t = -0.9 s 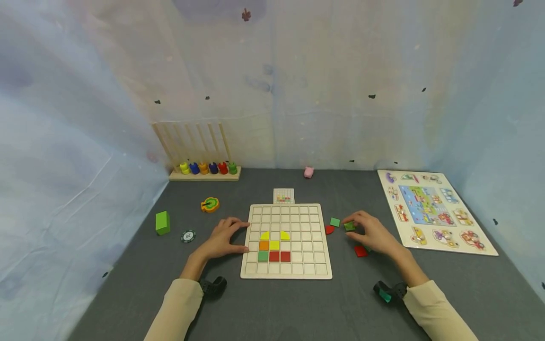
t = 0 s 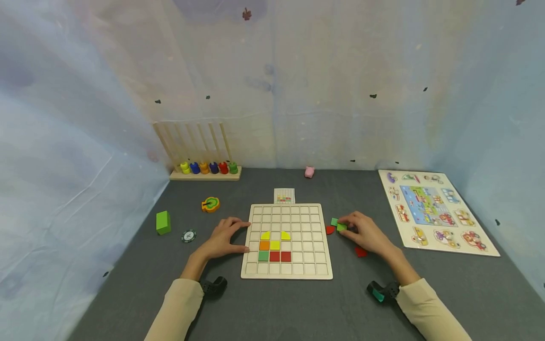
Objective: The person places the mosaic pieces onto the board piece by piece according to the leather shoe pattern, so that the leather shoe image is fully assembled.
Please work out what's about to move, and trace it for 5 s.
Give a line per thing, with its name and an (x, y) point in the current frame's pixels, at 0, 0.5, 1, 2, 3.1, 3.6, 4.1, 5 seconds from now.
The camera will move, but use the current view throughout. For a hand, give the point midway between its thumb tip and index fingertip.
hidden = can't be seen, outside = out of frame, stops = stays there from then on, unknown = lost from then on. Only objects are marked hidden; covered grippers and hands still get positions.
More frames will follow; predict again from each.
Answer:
light green square tile: (341, 227) (303, 251) (296, 256) stops
green square tile: (335, 222) (335, 222) (335, 222) (335, 222) (315, 235) (310, 257) stops
right hand: (336, 229) (300, 253) (295, 263) (333, 221) (312, 237) (308, 261) (307, 258) (353, 250)

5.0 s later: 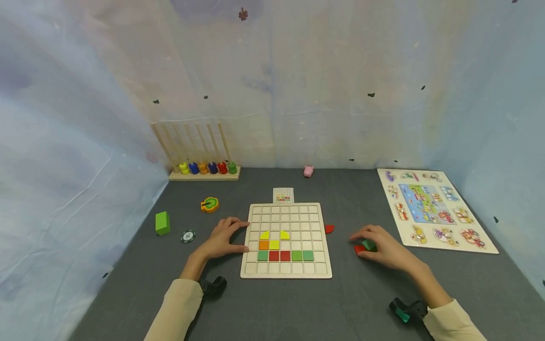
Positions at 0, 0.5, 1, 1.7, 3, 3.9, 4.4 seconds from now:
green square tile: (369, 244) (368, 245) (368, 246) (357, 240) (283, 245) stops
right hand: (352, 248) (357, 251) (357, 252) (352, 241) (282, 250) (309, 241) (331, 246)

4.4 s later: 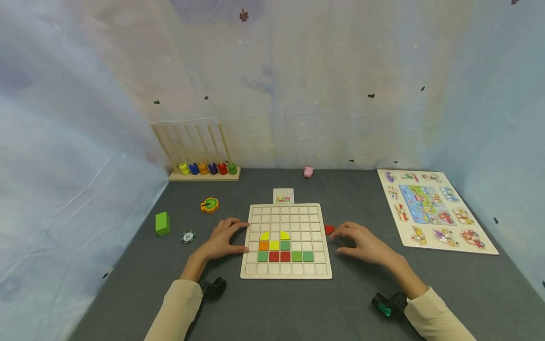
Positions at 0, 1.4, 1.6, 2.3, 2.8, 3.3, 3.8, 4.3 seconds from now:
red square tile: hidden (317, 243) (306, 245) (294, 245) stops
red quarter-circle tile: (329, 229) (329, 229) (329, 229) (329, 229) (329, 229) (330, 228) (324, 228) (308, 242)
right hand: (331, 247) (313, 245) (304, 249) (294, 249) (314, 229) (325, 231) (317, 232) (301, 243)

